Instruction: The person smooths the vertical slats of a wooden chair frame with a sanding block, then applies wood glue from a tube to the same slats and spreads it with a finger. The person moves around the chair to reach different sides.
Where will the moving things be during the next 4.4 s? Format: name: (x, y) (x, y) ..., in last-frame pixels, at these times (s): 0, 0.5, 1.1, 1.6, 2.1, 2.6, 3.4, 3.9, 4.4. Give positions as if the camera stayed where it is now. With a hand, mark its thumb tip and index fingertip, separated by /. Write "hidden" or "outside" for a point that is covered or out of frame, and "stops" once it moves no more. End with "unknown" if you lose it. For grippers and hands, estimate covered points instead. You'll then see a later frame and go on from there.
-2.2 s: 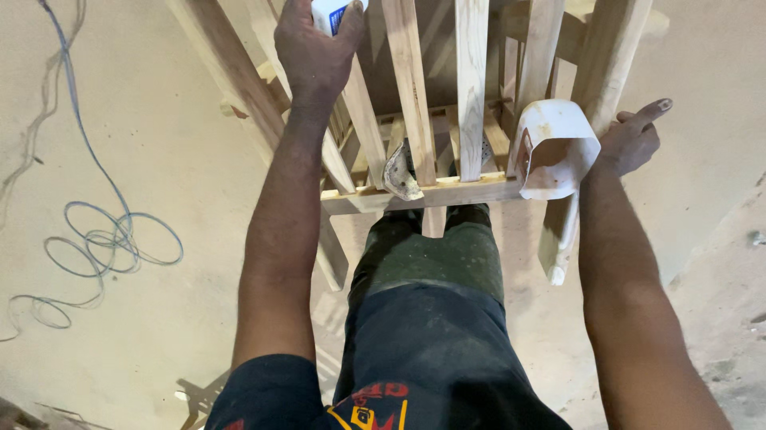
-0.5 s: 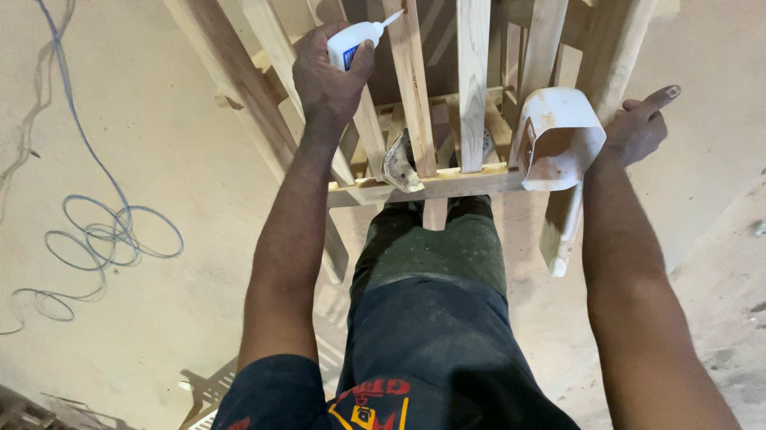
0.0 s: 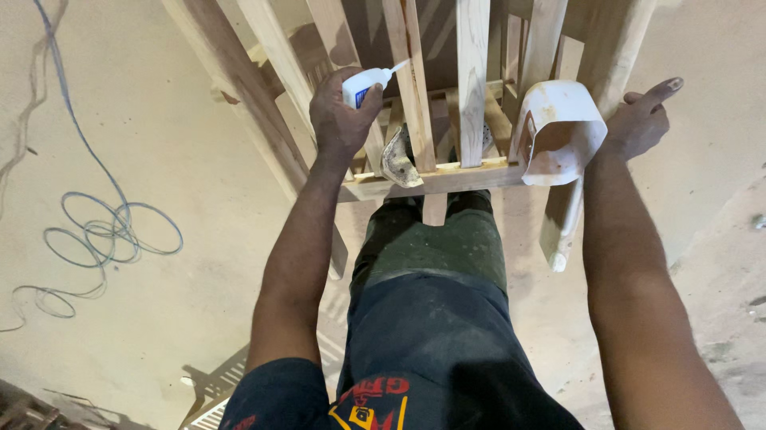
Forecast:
white glue bottle with blue label and nozzle: (366, 85) (370, 100) (375, 112) (380, 127) (387, 145) (382, 142) (548, 190) (636, 224) (647, 182)
left hand: (378, 86)/(360, 73) (384, 103)/(367, 88) (387, 115)/(371, 101) (390, 131)/(377, 117) (397, 149)/(384, 136) (393, 141)/(381, 129) (532, 205)/(543, 175) (554, 160)/(570, 144) (562, 155)/(555, 132)
right hand: (704, 52)/(627, 89) (704, 55)/(627, 92) (706, 54)/(629, 90) (703, 55)/(628, 92) (703, 54)/(629, 94) (708, 47)/(630, 88) (585, 212)/(573, 163) (632, 202)/(648, 196) (659, 148)/(672, 149)

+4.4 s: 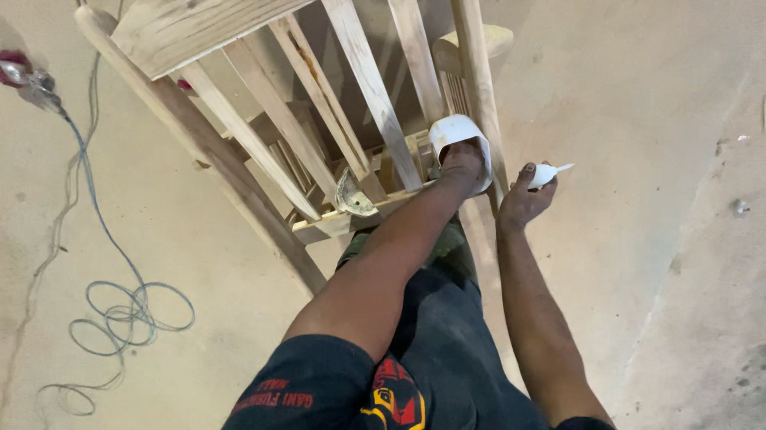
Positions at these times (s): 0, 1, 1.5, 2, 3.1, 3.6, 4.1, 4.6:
white glue bottle with blue label and nozzle: (542, 176) (542, 153) (542, 153) (545, 155) stops
left hand: (483, 169)/(476, 153) (353, 88)/(351, 80) unknown
right hand: (537, 147)/(554, 146) (538, 131)/(544, 145) (536, 133)/(545, 143) (542, 124)/(554, 141) stops

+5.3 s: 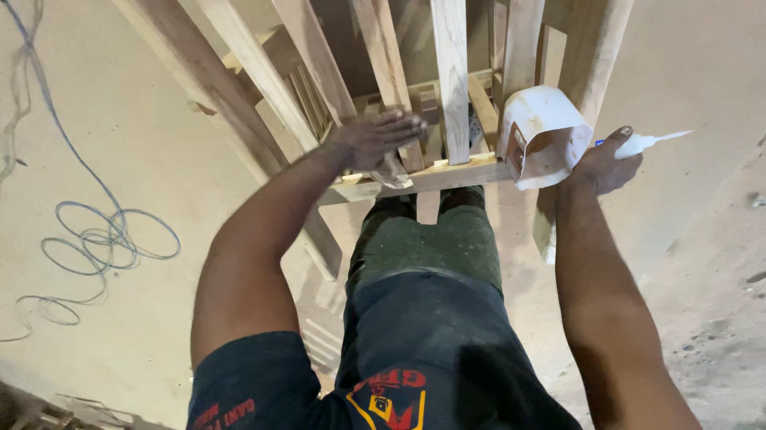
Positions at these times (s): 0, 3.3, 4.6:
left hand: (399, 183)/(433, 132) (400, 13)/outside (391, 43)/outside

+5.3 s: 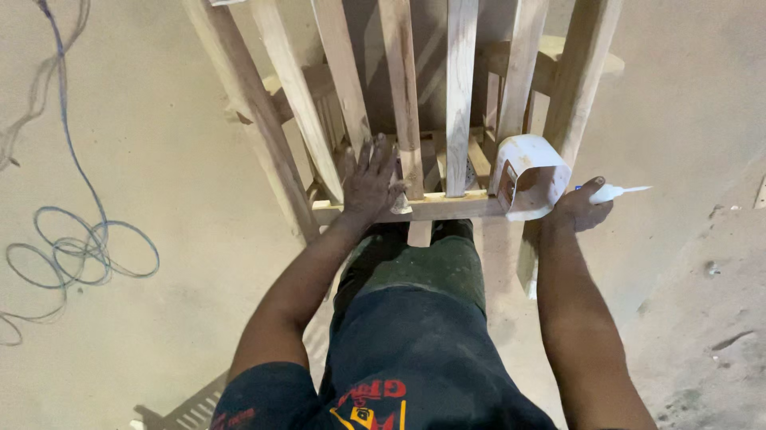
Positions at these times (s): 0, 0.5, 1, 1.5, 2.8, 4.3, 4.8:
white glue bottle with blue label and nozzle: (604, 193) (579, 243) (509, 239) (444, 169) (347, 8) (352, 20) (353, 23)
left hand: (412, 179)/(400, 137) (449, 223)/(448, 205) (486, 242)/(489, 216) (444, 177)/(446, 157) (355, 4)/outside (360, 19)/outside (361, 20)/(348, 2)
right hand: (611, 168)/(612, 183) (579, 222)/(585, 220) (508, 238)/(509, 216) (513, 231)/(509, 213) (483, 288)/(477, 291) stops

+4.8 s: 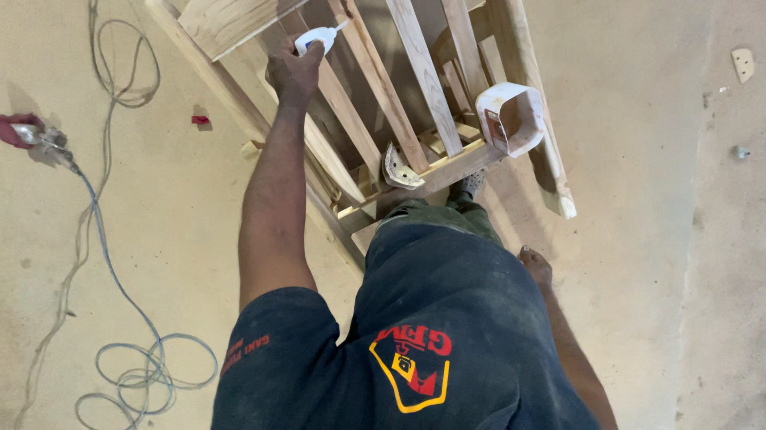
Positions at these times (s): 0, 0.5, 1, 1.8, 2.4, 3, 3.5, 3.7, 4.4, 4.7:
white glue bottle with blue label and nozzle: (316, 41) (318, 45) (325, 54) (340, 81) (347, 95) (353, 104) (356, 111) (358, 113) (363, 120) (368, 127)
left hand: (321, 34)/(307, 28) (323, 41)/(311, 35) (331, 51)/(318, 47) (343, 81)/(333, 79) (352, 96)/(340, 88) (358, 106)/(346, 95) (360, 111)/(349, 102) (363, 114)/(354, 104) (367, 123)/(355, 109) (374, 129)/(363, 119)

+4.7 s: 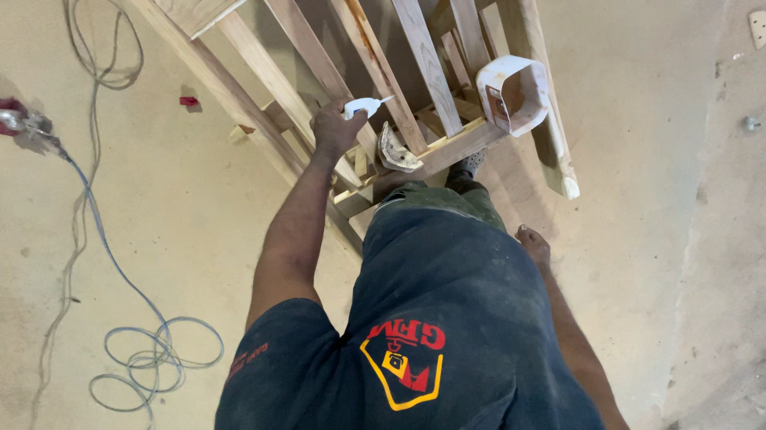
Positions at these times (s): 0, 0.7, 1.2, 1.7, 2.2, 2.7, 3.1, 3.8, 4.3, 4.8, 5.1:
white glue bottle with blue label and nozzle: (363, 107) (362, 111) (367, 116) (377, 129) (371, 123) (507, 157) (561, 181) (578, 229) (595, 221) (612, 183) (605, 181)
left hand: (368, 110)/(357, 98) (367, 113)/(358, 102) (372, 121)/(366, 109) (382, 134)/(372, 124) (377, 124)/(371, 117) (500, 165)/(509, 148) (533, 159)/(534, 147) (514, 117)/(508, 109) (512, 113)/(508, 105) (531, 92)/(526, 90) (448, 97)/(442, 98)
right hand: (519, 215)/(515, 223) (518, 215)/(518, 222) (519, 216)/(516, 225) (520, 215)/(518, 223) (519, 213)/(516, 222) (509, 176)/(509, 156) (556, 175)/(560, 158) (570, 212)/(573, 207) (584, 201)/(586, 198) (596, 164)/(599, 162) (592, 163)/(593, 161)

